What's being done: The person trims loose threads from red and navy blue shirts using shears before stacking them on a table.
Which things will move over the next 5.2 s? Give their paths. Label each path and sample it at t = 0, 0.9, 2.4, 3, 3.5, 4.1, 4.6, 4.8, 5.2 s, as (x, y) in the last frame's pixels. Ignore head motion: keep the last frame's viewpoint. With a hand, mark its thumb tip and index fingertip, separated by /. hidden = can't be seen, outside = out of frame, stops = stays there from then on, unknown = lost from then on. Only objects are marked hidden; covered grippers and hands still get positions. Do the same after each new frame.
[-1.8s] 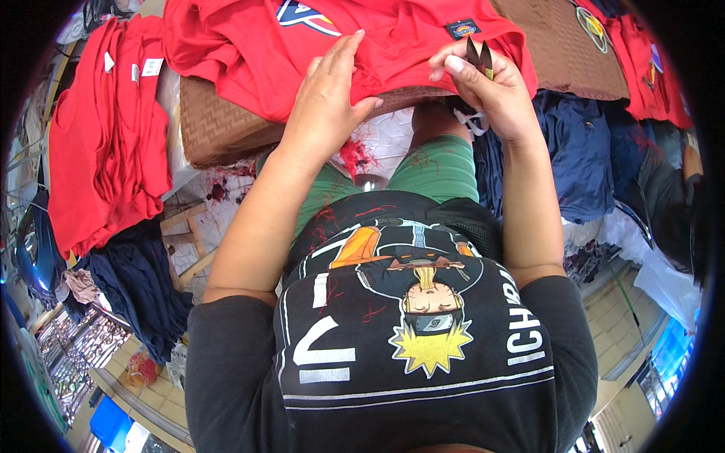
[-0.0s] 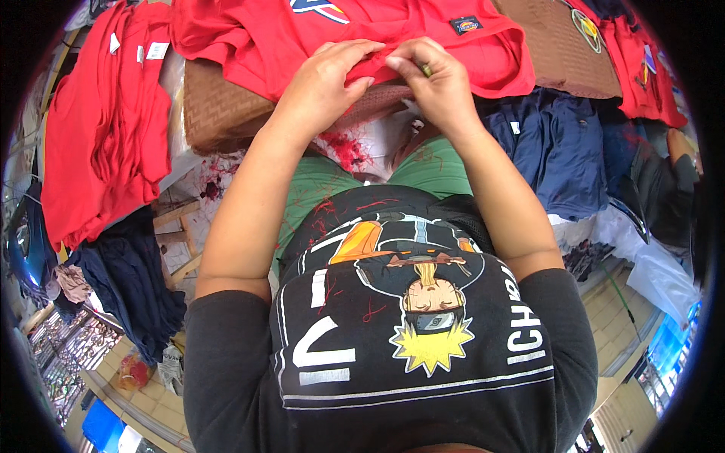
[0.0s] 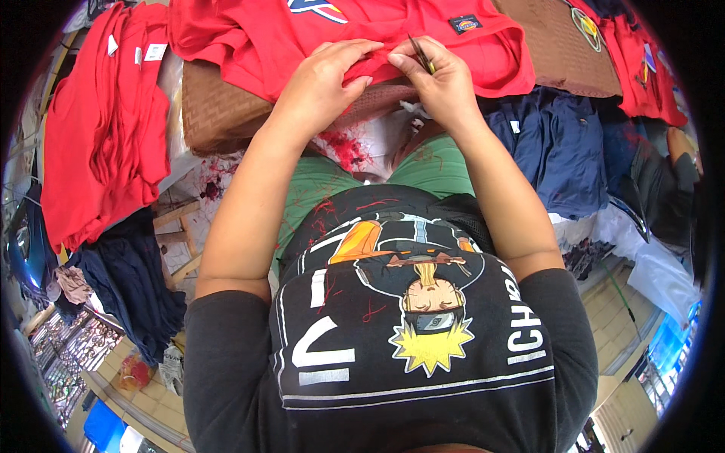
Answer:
left hand: (368, 77)/(379, 42) (379, 57)/(374, 57) (378, 48)/(378, 54) (374, 61)/(375, 59) (366, 74)/(364, 63) (373, 57)/(373, 52) (379, 72)/(381, 54) (372, 59)/(373, 51) (369, 61)/(375, 44)
right hand: (390, 59)/(393, 55) (396, 60)/(398, 51) (403, 62)/(399, 54) (409, 67)/(406, 60) (396, 71)/(389, 53) (391, 63)/(393, 55) (404, 50)/(405, 45) (404, 57)/(406, 45) (409, 59)/(410, 44)

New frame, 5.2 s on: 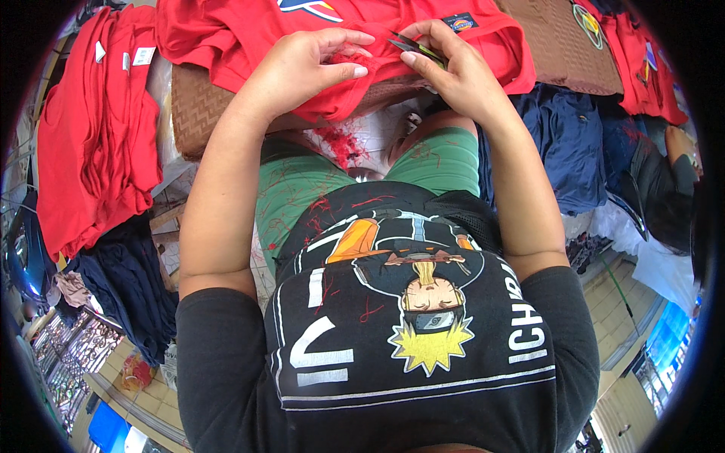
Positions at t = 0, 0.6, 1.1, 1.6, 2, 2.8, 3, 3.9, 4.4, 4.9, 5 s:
thread snips with yellow-green handle: (424, 51) (399, 65) (396, 61) (426, 46) (406, 72) (415, 57) (411, 61) (423, 63) (404, 64) (426, 64) (415, 62)
left hand: (364, 60)/(370, 42) (359, 47)/(360, 45) (362, 48)/(363, 46) (346, 76)/(341, 54) (355, 62)/(351, 53) (375, 48)/(370, 41) (375, 47)/(376, 37) (369, 49)/(366, 44) (373, 49)/(369, 42) (272, 23)/(285, 50) (317, 41)/(316, 54)
right hand: (406, 57)/(406, 41) (398, 74)/(397, 55) (394, 68)/(393, 52) (408, 59)/(409, 36) (371, 81)/(385, 62) (383, 56)/(385, 46) (390, 61)/(396, 47) (405, 69)/(410, 55) (398, 71)/(402, 56) (413, 68)/(402, 40) (398, 63)/(389, 42)

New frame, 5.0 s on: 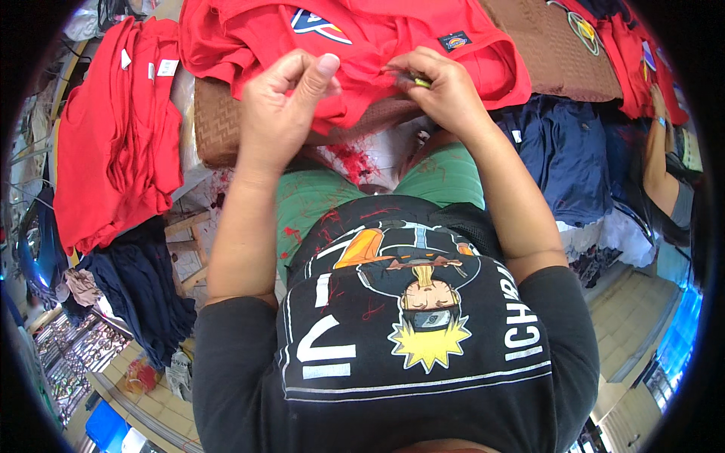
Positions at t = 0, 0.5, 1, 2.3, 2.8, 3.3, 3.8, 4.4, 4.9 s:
thread snips with yellow-green handle: (416, 79) (442, 62) (469, 45) (443, 79) (454, 70) (448, 63) (448, 90) (481, 68) (521, 60)
red shirt with printed logo: (362, 45) (371, 28) (373, 28) (380, 28) (372, 29) (373, 30) (378, 32) (372, 33) (375, 25)
left hand: (327, 62)/(326, 74) (387, 79)/(368, 44) (363, 58)/(379, 51) (381, 67)/(376, 57) (374, 58)/(383, 54) (376, 61)/(385, 59) (366, 48)/(389, 55) (375, 79)/(384, 66) (379, 68)/(376, 19)
right hand: (400, 81)/(392, 61) (410, 66)/(405, 65) (430, 47)/(425, 40) (407, 77)/(411, 67) (440, 83)/(438, 53) (438, 73)/(434, 50) (409, 87)/(405, 52) (437, 60)/(459, 89) (466, 42)/(464, 24)

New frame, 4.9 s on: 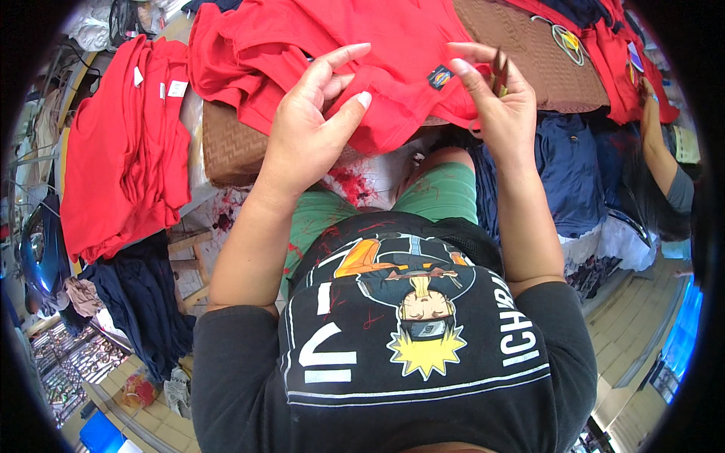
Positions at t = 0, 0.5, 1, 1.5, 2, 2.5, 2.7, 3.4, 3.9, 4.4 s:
thread snips with yellow-green handle: (500, 79) (439, 103) (449, 119) (490, 88) (448, 102) (433, 89) (448, 102) (431, 121) (478, 90) (466, 95)
red shirt with printed logo: (365, 59) (364, 61) (365, 64) (364, 62) (365, 65) (363, 65) (364, 67) (365, 71) (367, 98) (367, 98)
left hand: (370, 95)/(368, 50) (370, 95)/(377, 61) (369, 88)/(375, 60) (366, 88)/(374, 63) (380, 111)/(385, 88) (388, 111)/(383, 110) (386, 107)/(381, 107) (387, 109)/(385, 105) (302, 160)/(298, 156) (377, 186)/(369, 165)
right hand: (448, 67)/(447, 50) (418, 99)/(412, 84) (413, 115)/(401, 96) (435, 81)/(432, 70) (410, 101)/(415, 87) (413, 101)/(420, 72) (427, 118)/(425, 92) (420, 126)/(419, 109) (454, 92)/(453, 74) (442, 101)/(444, 83)

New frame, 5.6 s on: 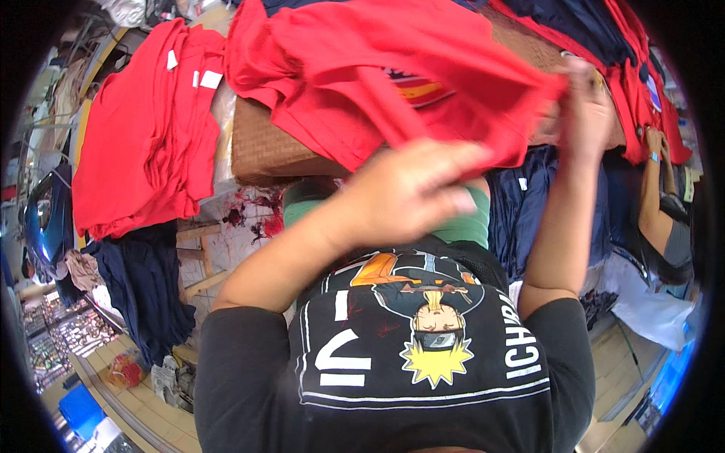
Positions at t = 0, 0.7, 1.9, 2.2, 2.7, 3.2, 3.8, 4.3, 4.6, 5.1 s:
thread snips with yellow-green handle: (591, 82) (468, 98) (472, 148) (470, 142) (474, 144) (417, 139) (417, 171) (418, 137) (414, 130) (468, 147)
red shirt with printed logo: (402, 74) (432, 56) (413, 93) (415, 93) (409, 92) (407, 90) (405, 93) (404, 92) (404, 93) (410, 94)
left hand: (463, 206)/(477, 162) (405, 50)/(402, 26) (367, 161)/(366, 154) (395, 130)/(397, 119) (372, 159)/(357, 155) (390, 139)/(385, 131) (394, 145)/(392, 135) (391, 144)/(389, 134) (390, 146)/(388, 142) (372, 132)/(371, 132)
right hand: (579, 65)/(562, 65) (447, 93)/(460, 79) (451, 145)/(447, 131) (448, 136)/(447, 125) (451, 139)/(451, 127) (425, 141)/(410, 123) (415, 168)/(410, 152) (415, 143)/(413, 126) (412, 138)/(413, 125) (444, 143)/(446, 130)

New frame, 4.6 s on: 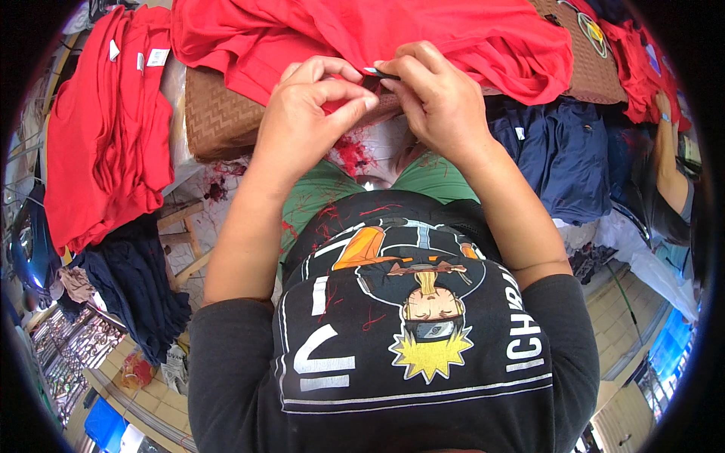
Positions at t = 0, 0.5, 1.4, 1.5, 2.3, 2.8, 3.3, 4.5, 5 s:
thread snips with yellow-green handle: (391, 75) (458, 92) (441, 164) (453, 162) (450, 121) (473, 80) (475, 67) (465, 83) (457, 85)
red shirt with printed logo: (374, 31) (382, 34) (387, 42) (387, 42) (395, 43) (393, 40) (385, 29) stops
left hand: (363, 97)/(360, 91) (337, 81)/(336, 81) (349, 96)/(341, 87) (346, 95)/(339, 85) (389, 94)/(426, 77) (409, 93)/(420, 81) (408, 61)/(410, 57) (417, 67)/(414, 64) (410, 61)/(409, 60)
right hand: (390, 84)/(390, 68) (430, 88)/(431, 73) (430, 165)/(425, 152) (435, 169)/(434, 157) (418, 120)/(420, 115) (431, 76)/(429, 75) (461, 75)/(452, 61) (448, 92)/(444, 77) (443, 95)/(438, 74)

